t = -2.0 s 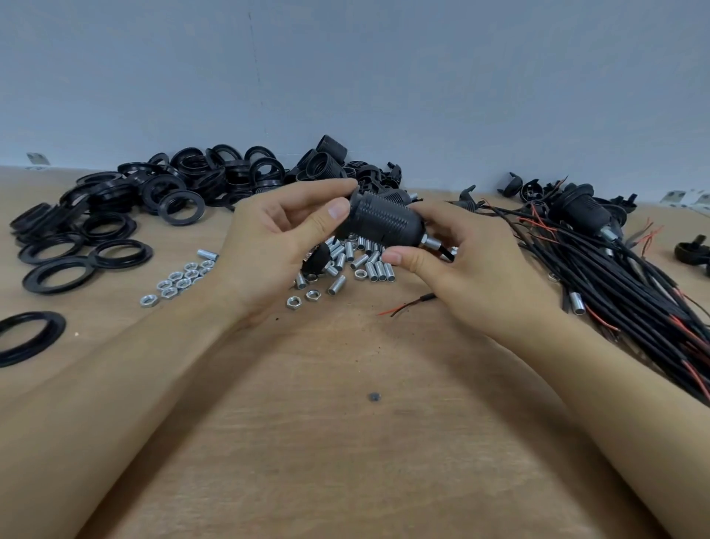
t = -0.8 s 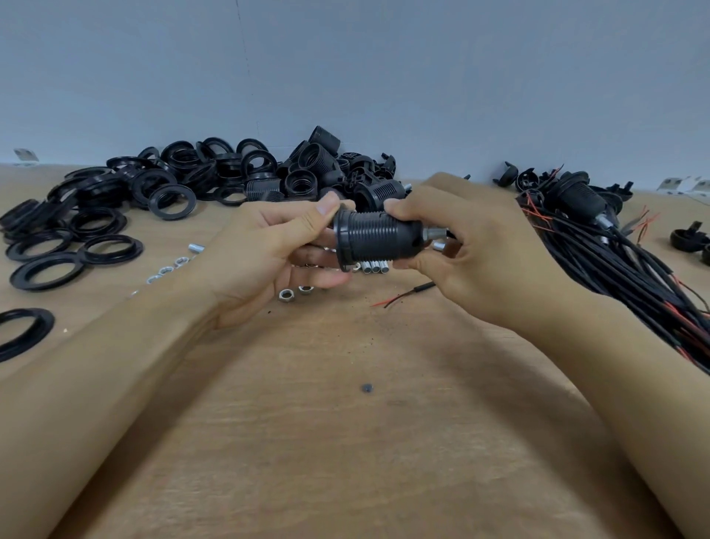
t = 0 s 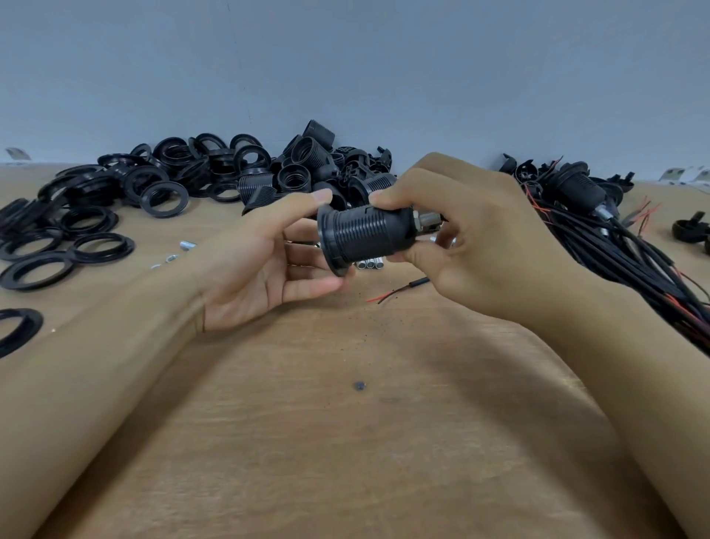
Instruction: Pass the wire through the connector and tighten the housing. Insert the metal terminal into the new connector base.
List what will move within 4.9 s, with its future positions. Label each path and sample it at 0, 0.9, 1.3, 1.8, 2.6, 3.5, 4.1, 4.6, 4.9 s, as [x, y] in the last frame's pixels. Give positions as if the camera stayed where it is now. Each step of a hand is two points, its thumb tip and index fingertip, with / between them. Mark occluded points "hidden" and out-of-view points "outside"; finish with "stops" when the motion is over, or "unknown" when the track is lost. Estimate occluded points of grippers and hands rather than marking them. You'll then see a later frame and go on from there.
black lamp socket with attached cable: [371, 232] [373, 224] [378, 218] [375, 221] [380, 219] [377, 224] [435, 165] [507, 190] [521, 179]
black plastic shade ring: [331, 240] [336, 221] [344, 212] [337, 217] [349, 213] [349, 223] [411, 156] [499, 187] [504, 176]
left hand: [334, 199]/[354, 238] [278, 165]/[310, 158] [319, 185]/[339, 179] [254, 149]/[294, 155] [266, 142]/[315, 157] [249, 141]/[309, 154] [305, 176]/[331, 187] [326, 225]/[340, 226] [332, 228]/[344, 222]
right hand: [405, 246]/[380, 207] [367, 248]/[380, 227] [371, 238]/[384, 220] [368, 242]/[379, 226] [375, 237]/[378, 222] [374, 242]/[376, 232] [429, 183]/[442, 157] [519, 234]/[518, 224] [544, 232]/[560, 210]

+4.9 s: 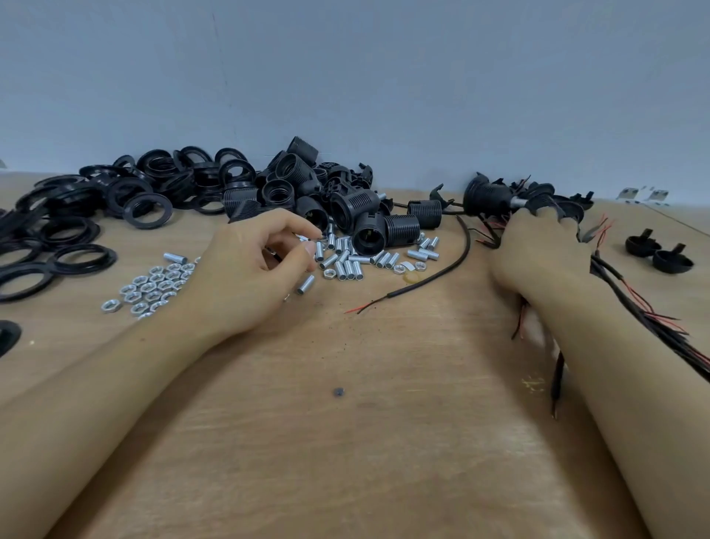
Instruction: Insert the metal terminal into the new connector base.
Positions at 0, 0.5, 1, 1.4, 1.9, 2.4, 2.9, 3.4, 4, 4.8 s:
black lamp socket with attached cable: [490, 198] [515, 193] [471, 218] stops
black plastic shade ring: [475, 194] [510, 180] [459, 217] stops
silver hex nut: hidden hidden hidden hidden hidden hidden [294, 274] [292, 276] [326, 238] [322, 234]
silver threaded metal tube: hidden hidden hidden hidden hidden hidden [366, 263] [356, 267] [336, 237] [334, 233]
left hand: [314, 242]/[325, 236] [315, 249]/[326, 249] [308, 261]/[314, 258] [320, 275]/[316, 274] [308, 271]/[315, 272] [290, 263]/[295, 264] [282, 264]/[300, 257] [303, 275]/[297, 273] [323, 243]/[328, 234] [315, 234]/[329, 229]
right hand: [512, 246]/[526, 226] [520, 247]/[531, 237] [484, 232]/[485, 227] [348, 277]/[343, 272] [369, 265]/[356, 265] [379, 268]/[361, 266] [380, 263]/[356, 256] [366, 262]/[352, 256] [346, 238]/[349, 226] [345, 239]/[342, 217]

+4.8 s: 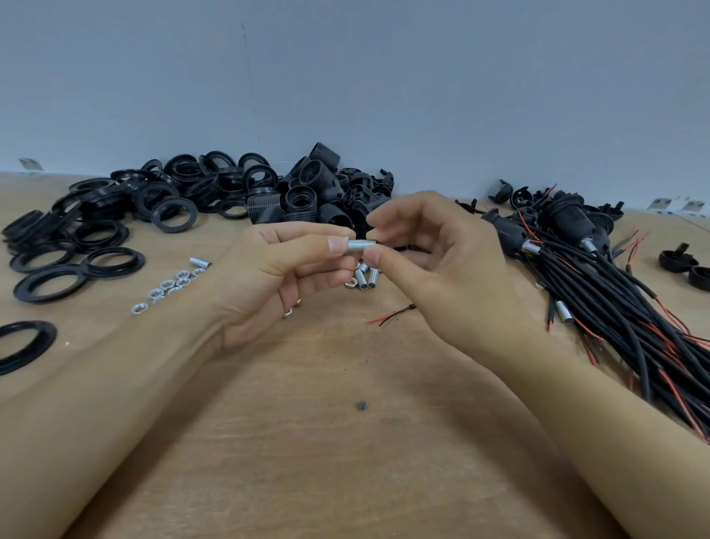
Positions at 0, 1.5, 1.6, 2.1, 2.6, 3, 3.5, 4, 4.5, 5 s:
silver hex nut: [348, 246] [352, 248] [353, 250] [362, 246] [368, 246] [423, 209] [504, 196] [467, 203] [466, 202] [365, 241]
silver threaded metal tube: [362, 246] [363, 249] [362, 249] [368, 247] [369, 246] [424, 209] [504, 196] [467, 203] [466, 202] [365, 241]
left hand: [342, 246]/[355, 241] [352, 265]/[357, 245] [337, 259]/[346, 235] [311, 261]/[343, 201] [299, 208]/[330, 179] [326, 226]/[338, 203] [343, 254]/[359, 237] [428, 186]/[418, 187] [395, 184]/[409, 182] [337, 221]/[326, 196]
right hand: [371, 252]/[370, 231] [370, 252]/[381, 240] [369, 251]/[381, 240] [373, 250]/[387, 236] [377, 250]/[390, 237] [429, 210]/[442, 199] [509, 206]/[523, 193] [475, 205]/[486, 195] [474, 204]/[484, 194] [376, 240]/[388, 229]

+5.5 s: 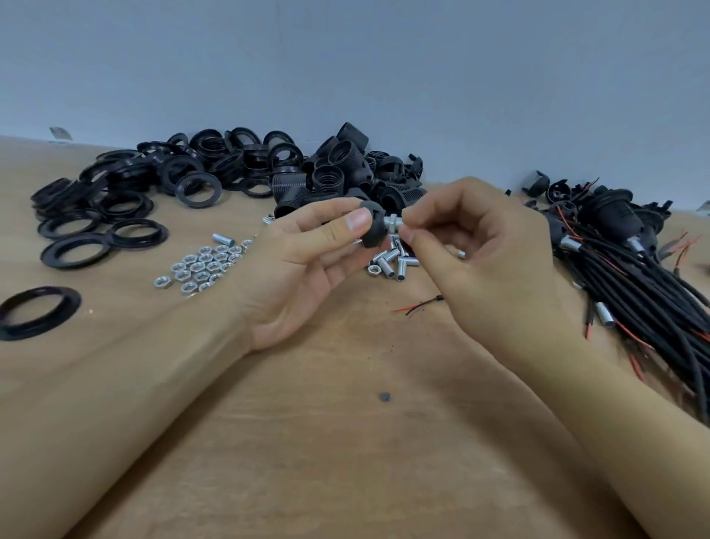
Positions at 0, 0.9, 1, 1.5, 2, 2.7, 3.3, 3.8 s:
silver hex nut: [393, 224] [388, 241] [386, 240] [392, 239] [396, 240] [400, 249] [397, 245] [375, 224]
silver threaded metal tube: [394, 224] [398, 242] [393, 240] [395, 238] [400, 240] [402, 249] [391, 234] [383, 222]
black domed socket cap: [372, 224] [370, 242] [368, 243] [374, 242] [377, 240] [383, 247] [381, 245] [358, 231]
left hand: [355, 222]/[370, 210] [373, 212]/[397, 236] [370, 204]/[395, 244] [371, 231]/[390, 229] [374, 253]/[388, 213] [392, 276]/[396, 222] [390, 254]/[388, 219] [381, 254]/[360, 210]
right hand: [405, 230]/[406, 223] [404, 243]/[407, 224] [406, 241]/[407, 236] [404, 231]/[413, 227] [402, 225]/[405, 267] [404, 223]/[414, 280] [403, 220]/[421, 278] [471, 182]/[454, 229]

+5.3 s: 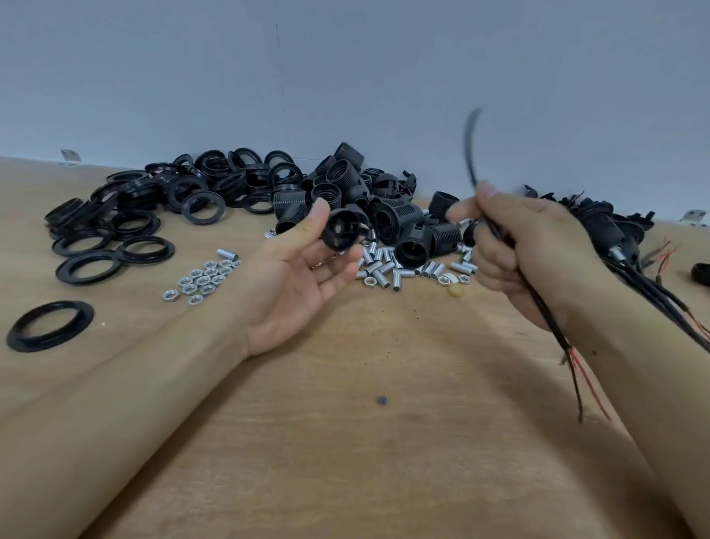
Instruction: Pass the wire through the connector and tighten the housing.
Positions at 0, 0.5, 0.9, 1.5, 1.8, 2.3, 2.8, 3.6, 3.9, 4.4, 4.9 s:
silver hex nut: hidden hidden hidden hidden hidden hidden hidden hidden hidden [390, 257] [462, 246]
silver threaded metal tube: hidden hidden hidden hidden hidden hidden hidden hidden hidden [384, 254] [456, 249]
black domed socket cap: [345, 228] [320, 219] [324, 220] [321, 218] [317, 218] [325, 224] [330, 231] [345, 221] [376, 258] [408, 267] [478, 241]
black cable with red and black leads: [516, 261] [474, 279] [471, 276] [473, 272] [477, 264] [481, 261] [483, 264] [473, 282] [429, 283] [374, 250] [428, 262]
left hand: [329, 207]/[355, 222] [302, 203]/[330, 218] [309, 206]/[340, 215] [303, 199]/[332, 213] [302, 201]/[332, 213] [308, 206]/[336, 220] [317, 214]/[342, 228] [331, 212]/[349, 213] [357, 237]/[384, 236] [320, 206]/[339, 219] [397, 297]/[405, 267]
right hand: [475, 189]/[450, 216] [436, 254]/[467, 300] [430, 251]/[463, 296] [430, 248]/[466, 285] [437, 236]/[470, 276] [440, 232]/[474, 269] [440, 236]/[480, 272] [417, 260]/[454, 299] [401, 231]/[402, 295] [409, 235]/[401, 286] [476, 201]/[459, 213]

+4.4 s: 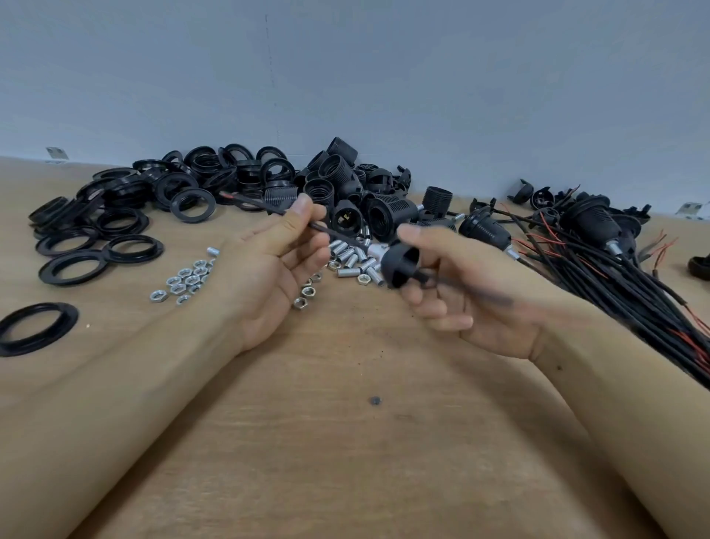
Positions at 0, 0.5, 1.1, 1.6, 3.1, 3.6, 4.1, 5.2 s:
silver hex nut: [383, 255] [457, 242] [482, 314] hidden [480, 335] [482, 339] hidden hidden
silver threaded metal tube: [376, 251] [450, 245] [484, 322] hidden [484, 342] [486, 347] hidden hidden
black domed socket cap: [401, 264] [472, 236] [472, 297] hidden [465, 320] [466, 323] hidden hidden
black cable with red and black leads: [366, 247] [422, 259] [491, 341] [508, 345] [501, 368] [503, 374] [525, 386] [419, 280]
black threaded socket body: [312, 224] [312, 224] [313, 230] [294, 241] [368, 240] [341, 268] [341, 278] [343, 308]
left hand: [310, 202]/[329, 216] [390, 295]/[398, 264] [318, 245]/[313, 202] [308, 251]/[311, 247] [368, 270]/[351, 207] [376, 273]/[369, 253] [377, 282]/[366, 280] [371, 322]/[360, 319]
right hand: [401, 231]/[394, 284] [471, 196]/[454, 208] [443, 228]/[425, 240] [435, 218]/[420, 229] [413, 218]/[414, 230] [402, 232]/[394, 231] [381, 251]/[375, 253] [361, 291]/[361, 295]

